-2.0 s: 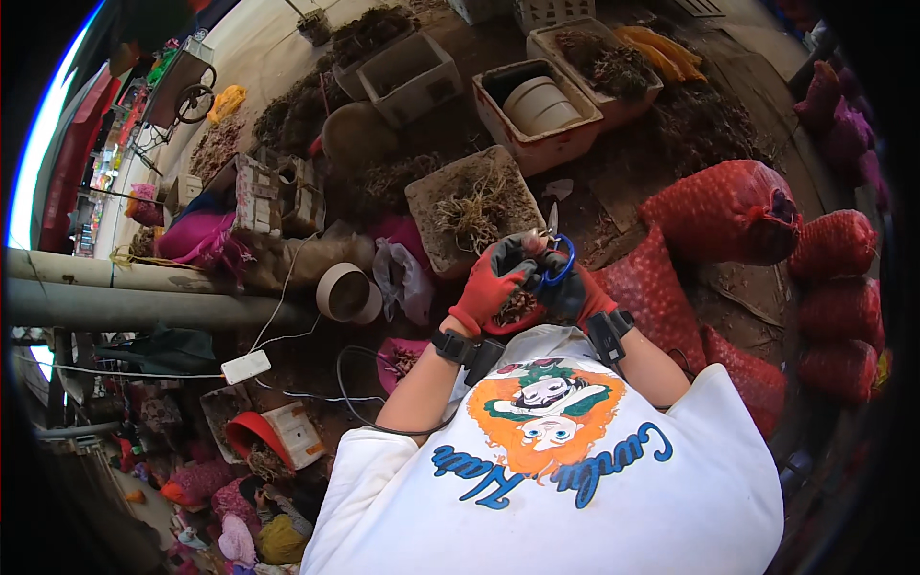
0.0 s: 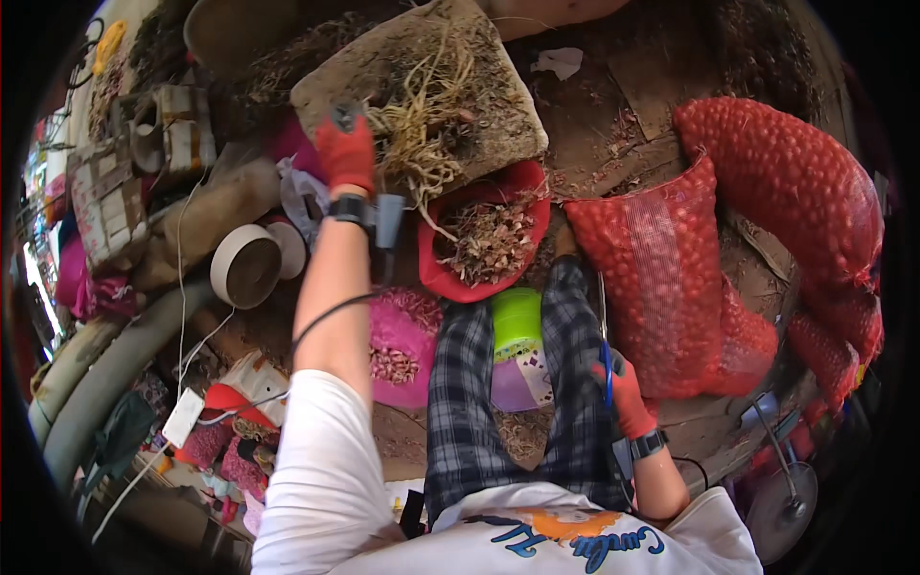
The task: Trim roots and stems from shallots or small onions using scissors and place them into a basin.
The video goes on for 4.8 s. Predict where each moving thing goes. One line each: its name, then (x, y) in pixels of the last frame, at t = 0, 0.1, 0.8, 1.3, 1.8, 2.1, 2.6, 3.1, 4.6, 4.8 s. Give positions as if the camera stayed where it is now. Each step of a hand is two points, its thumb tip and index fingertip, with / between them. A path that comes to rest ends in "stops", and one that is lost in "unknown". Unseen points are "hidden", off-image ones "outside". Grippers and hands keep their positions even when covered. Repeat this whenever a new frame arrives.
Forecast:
blue-handled scissors: (607, 354) (611, 347) (457, 257) (387, 213) (396, 215) (424, 193) (481, 308) (513, 439) (532, 522) (558, 504)
pink shallot cluster: hidden hidden (343, 183) (348, 203) (354, 215) (347, 215) (442, 328) (462, 418) (446, 472) (458, 482)
left hand: (358, 117)/(338, 114) (358, 82)/(343, 77) (333, 183)/(333, 177) (337, 202)/(342, 198) (336, 213)/(353, 205) (330, 214)/(343, 205) (424, 324)/(443, 301) (439, 410)/(453, 378) (460, 437)/(436, 400) (424, 466)/(456, 405)
right hand: (592, 364)/(587, 355) (598, 361)/(595, 354) (452, 275)/(456, 286) (390, 225)/(395, 236) (392, 220)/(396, 243) (416, 205)/(418, 219) (461, 342)/(451, 332) (509, 473)/(504, 427) (499, 541)/(504, 515) (520, 531)/(525, 496)

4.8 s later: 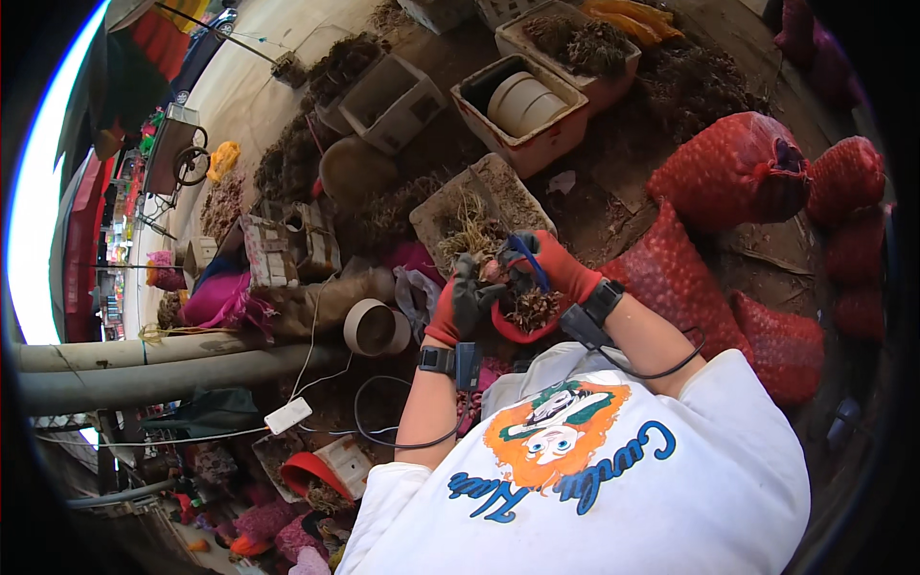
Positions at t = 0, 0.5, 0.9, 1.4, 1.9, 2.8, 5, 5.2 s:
blue-handled scissors: (516, 247) (539, 268) (534, 277) (534, 283) (543, 287) (546, 283) (522, 260) (532, 264)
pink shallot cluster: (490, 269) (466, 267) (483, 267) (467, 271) (478, 278) (481, 268) (494, 273) (468, 266)
left hand: (478, 261)/(492, 262) (445, 266)/(458, 260) (483, 269)/(486, 265) (455, 275)/(459, 268) (458, 276)/(475, 273) (478, 276)/(476, 259) (487, 276)/(496, 268) (459, 270)/(463, 261)
right hand: (508, 262)/(510, 258) (540, 296)/(553, 266) (540, 304)/(555, 276) (539, 305)/(550, 283) (553, 312)/(565, 284) (555, 300)/(566, 282) (511, 276)/(512, 274) (528, 286)/(538, 272)

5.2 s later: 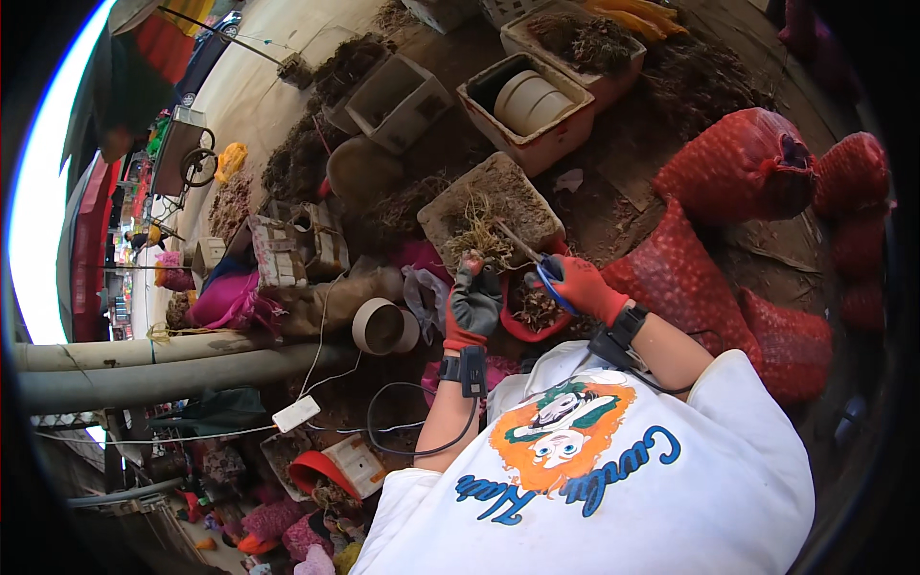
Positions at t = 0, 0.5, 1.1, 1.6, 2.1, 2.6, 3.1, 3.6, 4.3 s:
blue-handled scissors: (538, 262) (533, 276) (544, 285) (531, 238) (502, 266) (535, 248) (537, 255) (522, 262) (538, 260)
pink shallot cluster: (473, 264) (474, 257) (472, 259) (501, 258) (492, 269) (505, 272) (499, 271) (506, 272) (496, 276)
left hand: (465, 269)/(468, 260) (472, 263)/(470, 251) (471, 266)/(469, 254) (499, 273)/(491, 252) (494, 273)/(496, 264) (499, 278)/(504, 261) (492, 273)/(495, 261) (501, 277)/(498, 266) (487, 280)/(497, 276)
right hand: (533, 283)/(544, 269) (541, 299)/(556, 276) (546, 303)/(558, 291) (508, 254)/(508, 261) (502, 283)/(512, 271) (524, 260)/(524, 258) (521, 267)/(523, 264) (512, 283)/(507, 271) (527, 273)/(527, 265)

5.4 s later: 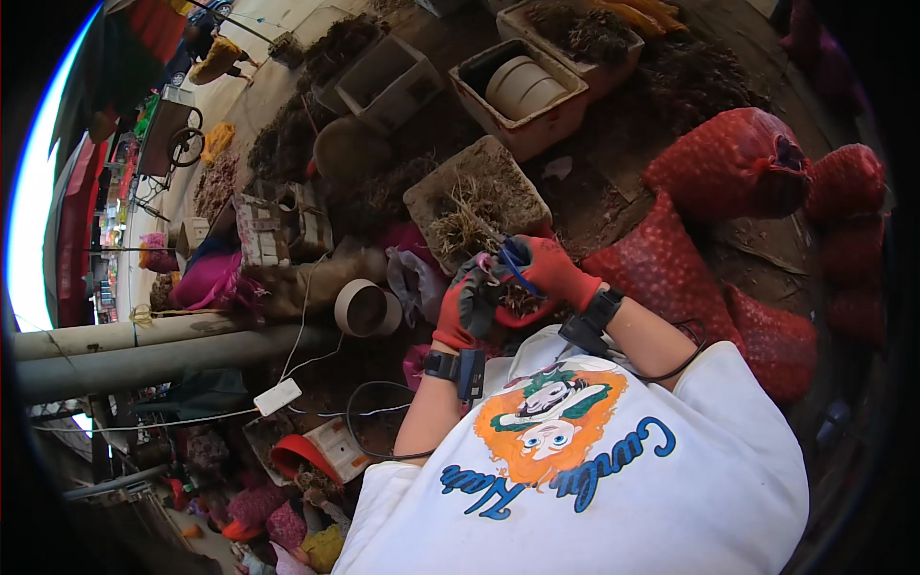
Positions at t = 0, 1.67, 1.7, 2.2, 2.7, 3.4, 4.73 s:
blue-handled scissors: (506, 250) (531, 266) (534, 262) (514, 253) (513, 236) (527, 252) (535, 262)
pink shallot cluster: (484, 262) (462, 253) (463, 250) (488, 270) (459, 257) (464, 256) (480, 254)
left hand: (471, 269)/(484, 257) (456, 264)/(453, 247) (455, 263)/(454, 247) (489, 269)/(494, 255) (450, 261)/(457, 257) (462, 258)/(467, 247) (481, 254)/(486, 243)
right hand: (502, 270)/(505, 254) (526, 286)/(540, 268) (528, 283)/(541, 267) (499, 266)/(495, 261) (508, 262)/(517, 248) (527, 273)/(535, 256) (525, 271)/(519, 266)

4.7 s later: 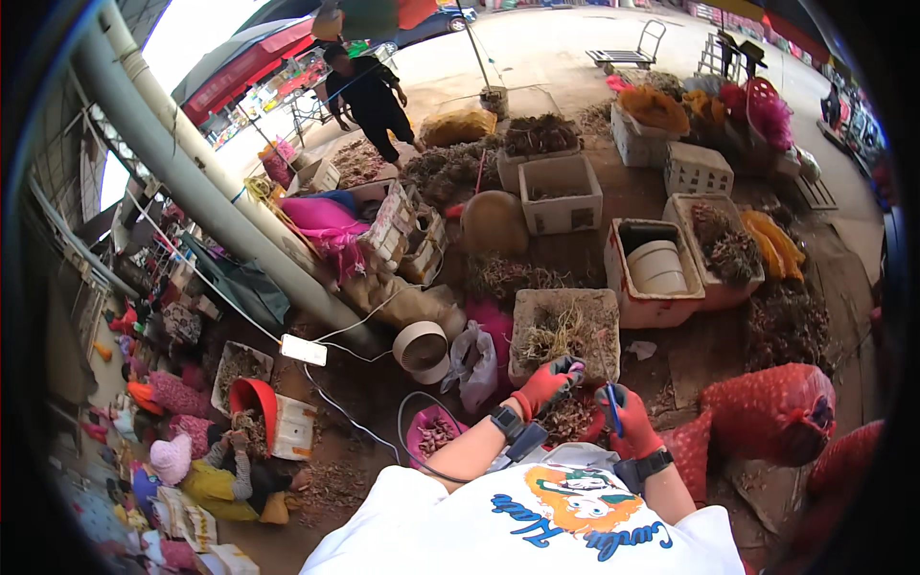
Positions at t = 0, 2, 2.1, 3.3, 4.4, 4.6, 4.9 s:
blue-handled scissors: (611, 398) hidden hidden hidden (604, 444) (617, 453) (641, 473)
left hand: (576, 370)/(583, 364) (459, 472)/(461, 448) (466, 489)/(469, 467) (405, 474)/(406, 472) (560, 380)/(556, 370) (588, 365)/(585, 346) (572, 361)/(569, 341)
right hand: (602, 400)/(598, 395) (650, 405)/(669, 393) (655, 407)/(674, 395) (667, 456)/(678, 465) (600, 452)/(607, 451) (611, 464)/(621, 460) (633, 476)/(636, 479)

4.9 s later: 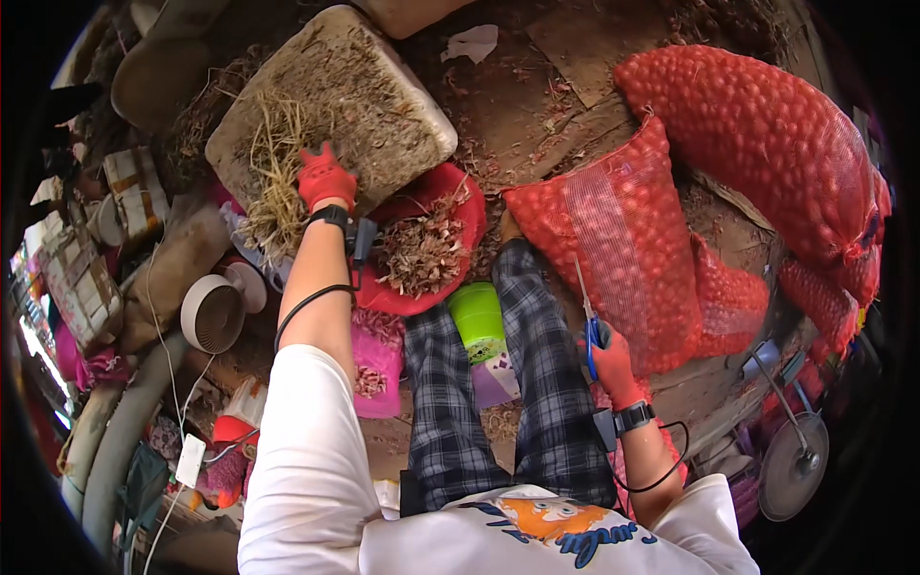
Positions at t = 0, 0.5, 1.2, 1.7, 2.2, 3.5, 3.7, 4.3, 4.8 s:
blue-handled scissors: (589, 319) (567, 286) (389, 183) (408, 305) (400, 326) (468, 450) (469, 442) (459, 487) (473, 474)
shallot with long dry stem: hidden (232, 155) (298, 237) (295, 289) (314, 301) (288, 452) (297, 445) (322, 451) (335, 500)
bunch of shallots with dry stalks: (283, 172) (361, 78) (339, 134) stops
left hand: (354, 171)/(325, 144) (253, 170)/(229, 144) (291, 262)/(285, 247) (298, 301)/(294, 285) (318, 312)/(312, 291) (306, 466)/(306, 448) (282, 453)/(291, 439) (309, 461)/(322, 442) (345, 512)/(342, 490)
right hand: (578, 339)/(585, 327) (556, 311)/(563, 295) (391, 209)/(392, 195) (404, 317)/(416, 325) (400, 339)/(408, 340) (477, 478)/(464, 459) (473, 473)/(482, 436) (468, 513)/(470, 473) (476, 501)/(475, 467)

